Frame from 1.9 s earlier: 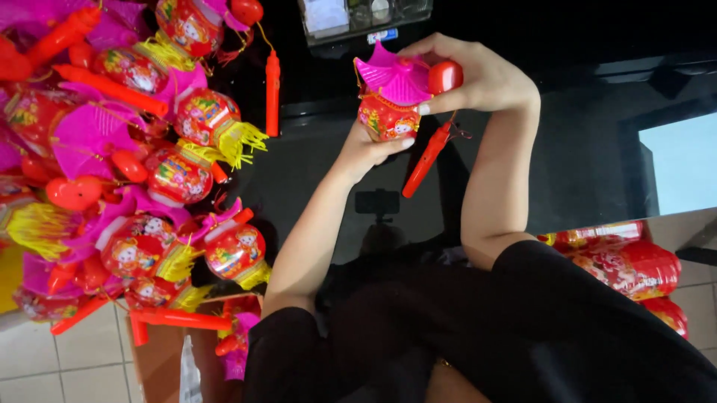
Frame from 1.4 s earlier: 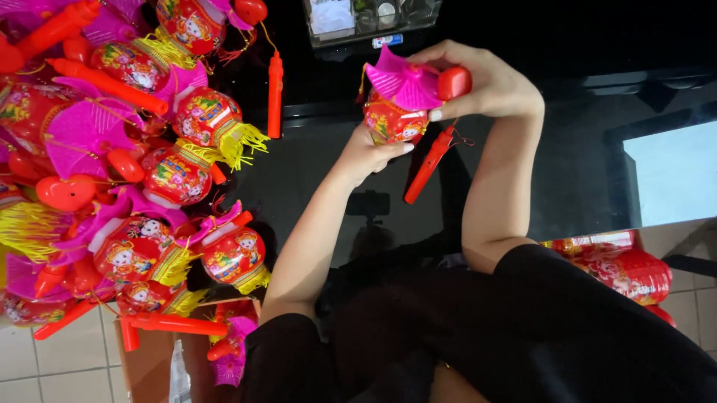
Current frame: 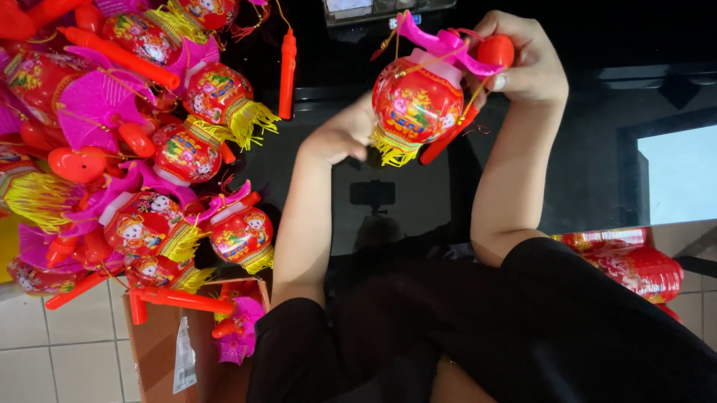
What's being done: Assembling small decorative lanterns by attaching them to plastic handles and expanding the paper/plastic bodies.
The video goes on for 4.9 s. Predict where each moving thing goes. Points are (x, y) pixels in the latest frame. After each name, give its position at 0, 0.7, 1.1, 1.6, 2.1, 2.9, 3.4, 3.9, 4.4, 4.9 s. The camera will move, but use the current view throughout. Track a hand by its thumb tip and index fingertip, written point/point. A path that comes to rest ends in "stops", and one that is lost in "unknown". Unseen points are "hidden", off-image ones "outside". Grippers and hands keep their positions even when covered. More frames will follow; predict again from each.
red toy lantern with pink roof and yellow tassel: (418, 98) (401, 107) (389, 96) (399, 105) (401, 96) (363, 92) (370, 108) (350, 85) (315, 104) (331, 105)
red plastic lantern handle: (450, 132) (441, 141) (440, 140) (445, 130) (448, 112) (449, 124) (440, 146) (390, 152) (300, 169) (311, 159)
left hand: (366, 156)/(406, 86) (392, 148)/(424, 118) (383, 148)/(391, 131) (418, 146)/(404, 150) (334, 100)/(319, 36) (399, 124)/(352, 60) (390, 118)/(346, 68) (337, 148)/(306, 106) (297, 175)/(277, 136) (345, 117)/(335, 69)
right hand: (488, 84)/(475, 49) (442, 85)/(437, 56) (437, 77)/(436, 49) (439, 79)/(437, 43) (456, 106)/(454, 51) (424, 113)/(415, 49) (390, 84)/(386, 75) (398, 60)/(401, 66) (377, 119)/(375, 116) (383, 78)/(383, 77)

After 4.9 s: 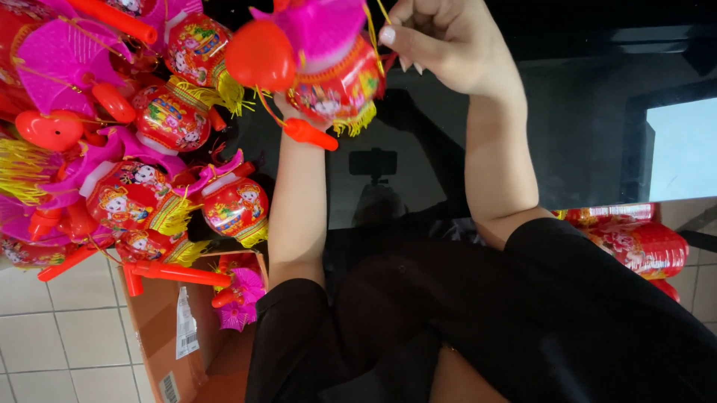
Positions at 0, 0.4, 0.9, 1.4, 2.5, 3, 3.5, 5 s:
red toy lantern with pink roof and yellow tassel: (330, 73) (342, 58) (332, 43) (304, 34) (321, 94) (313, 94) stops
red plastic lantern handle: (309, 134) (356, 113) (420, 77) (406, 29) (382, 43) (416, 82) (422, 67) (420, 78)
left hand: (346, 87)/(335, 30) (339, 83)/(338, 33) (355, 70)/(322, 30) (301, 58)/(280, 19) (335, 91)/(299, 94) (408, 138)/(391, 145) (406, 56)/(426, 26) (402, 57)/(420, 37)
right hand: (391, 42)/(390, 41) (415, 17)/(393, 27) (386, 34)/(382, 21) (393, 62)/(378, 33) (385, 58)/(382, 78) (424, 82)/(406, 100) (428, 62)/(414, 89) (423, 61)/(407, 93)

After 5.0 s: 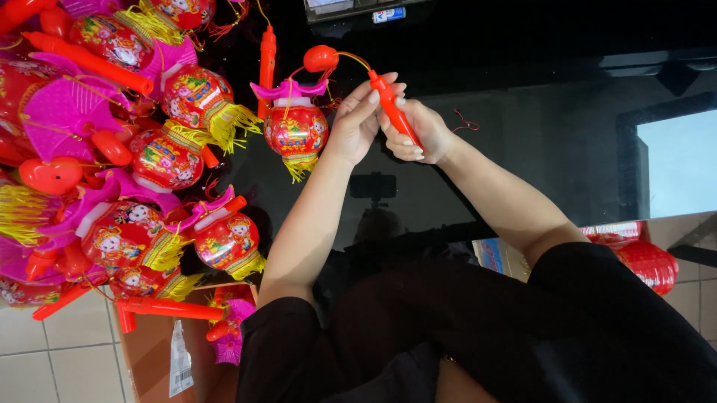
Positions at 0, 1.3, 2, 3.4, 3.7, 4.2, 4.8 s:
red plastic lantern handle: (394, 112) (389, 112) (391, 114) (391, 113) (391, 116) (391, 117) (374, 94)
left hand: (376, 94)/(392, 76) (376, 98)/(385, 80) (377, 100)/(387, 86) (379, 100)/(388, 82) (379, 104)/(388, 84) (377, 105)/(386, 86) (350, 87)/(352, 69)
right hand: (396, 97)/(383, 126) (394, 103)/(377, 125) (394, 105)/(376, 127) (396, 102)/(385, 126) (395, 105)/(385, 127) (394, 102)/(386, 136) (385, 111)/(385, 89)

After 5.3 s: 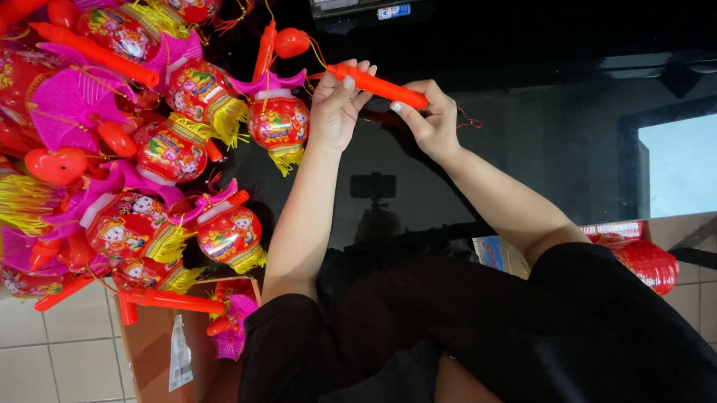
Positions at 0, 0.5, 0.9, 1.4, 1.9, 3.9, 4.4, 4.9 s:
red plastic lantern handle: (380, 87) (378, 84) (380, 87) (379, 83) (378, 83) (337, 91) (353, 83) (349, 85)
blue and white battery: (393, 11) (393, 11) (393, 11) (393, 11) (393, 11) hidden (376, 42) (358, 61)
left hand: (350, 80)/(353, 63) (346, 77)/(351, 60) (351, 79)/(354, 62) (348, 77)/(352, 60) (347, 76)/(350, 61) (323, 66)/(343, 81) (339, 61)/(349, 81) (338, 61)/(346, 83)
right hand: (395, 103)/(402, 94) (396, 102)/(409, 92) (400, 100)/(401, 96) (400, 98)/(401, 89) (399, 98)/(401, 90) (393, 36)/(384, 30) (393, 16)/(382, 11) (368, 43)/(356, 42)

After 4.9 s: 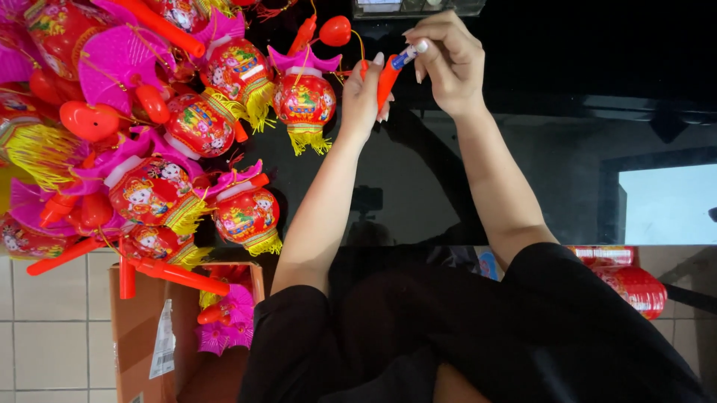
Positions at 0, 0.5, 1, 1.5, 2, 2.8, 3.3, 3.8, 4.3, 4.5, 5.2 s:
red plastic lantern handle: (385, 83) (388, 91) (383, 94) (368, 81) (386, 65) (407, 90) (406, 82) (411, 92) (408, 89) (411, 92) (414, 91)
left hand: (379, 58)/(381, 81) (384, 65)/(385, 83) (383, 68)/(383, 82) (360, 61)/(373, 83) (363, 55)/(374, 53) (388, 70)/(389, 50) (397, 73)/(395, 45) (399, 70)/(395, 55) (398, 78)/(399, 56) (403, 78)/(402, 59) (405, 82)/(409, 60)
right hand: (421, 40)/(409, 38) (435, 36)/(421, 32) (411, 46)/(401, 40) (370, 86)/(370, 61) (385, 76)/(377, 70) (410, 105)/(413, 91) (420, 99)/(417, 93) (414, 107)/(421, 94) (427, 97)/(413, 96) (408, 111)/(421, 98) (410, 110)/(420, 96)

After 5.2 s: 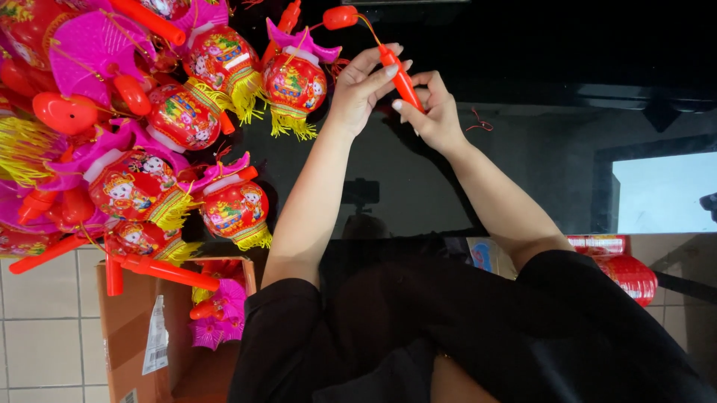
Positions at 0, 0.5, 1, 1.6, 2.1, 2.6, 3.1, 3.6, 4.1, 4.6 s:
red toy lantern with pink roof and yellow tassel: (295, 83) (295, 83) (295, 83) (295, 83) (295, 83) (350, 74) (350, 59) (369, 62) (375, 73) (383, 84)
red plastic lantern handle: (402, 81) (406, 83) (405, 84) (407, 88) (430, 85) (428, 103) (430, 90) (432, 82) (431, 81) (435, 92)
left hand: (392, 71)/(396, 48) (398, 73)/(398, 55) (402, 76)/(400, 64) (402, 80)/(405, 63) (423, 91)/(425, 69) (378, 81)/(330, 19) (342, 58)/(344, 51) (352, 66)/(365, 56) (352, 77)/(373, 65) (360, 86)/(381, 79)
right hand: (398, 100)/(409, 86) (400, 98)/(406, 79) (414, 84)/(405, 86) (415, 90)/(400, 92) (436, 74)/(419, 87) (432, 99)/(417, 104) (429, 87)/(414, 84) (434, 77)/(415, 67) (439, 70)/(415, 65) (445, 65)/(414, 82)

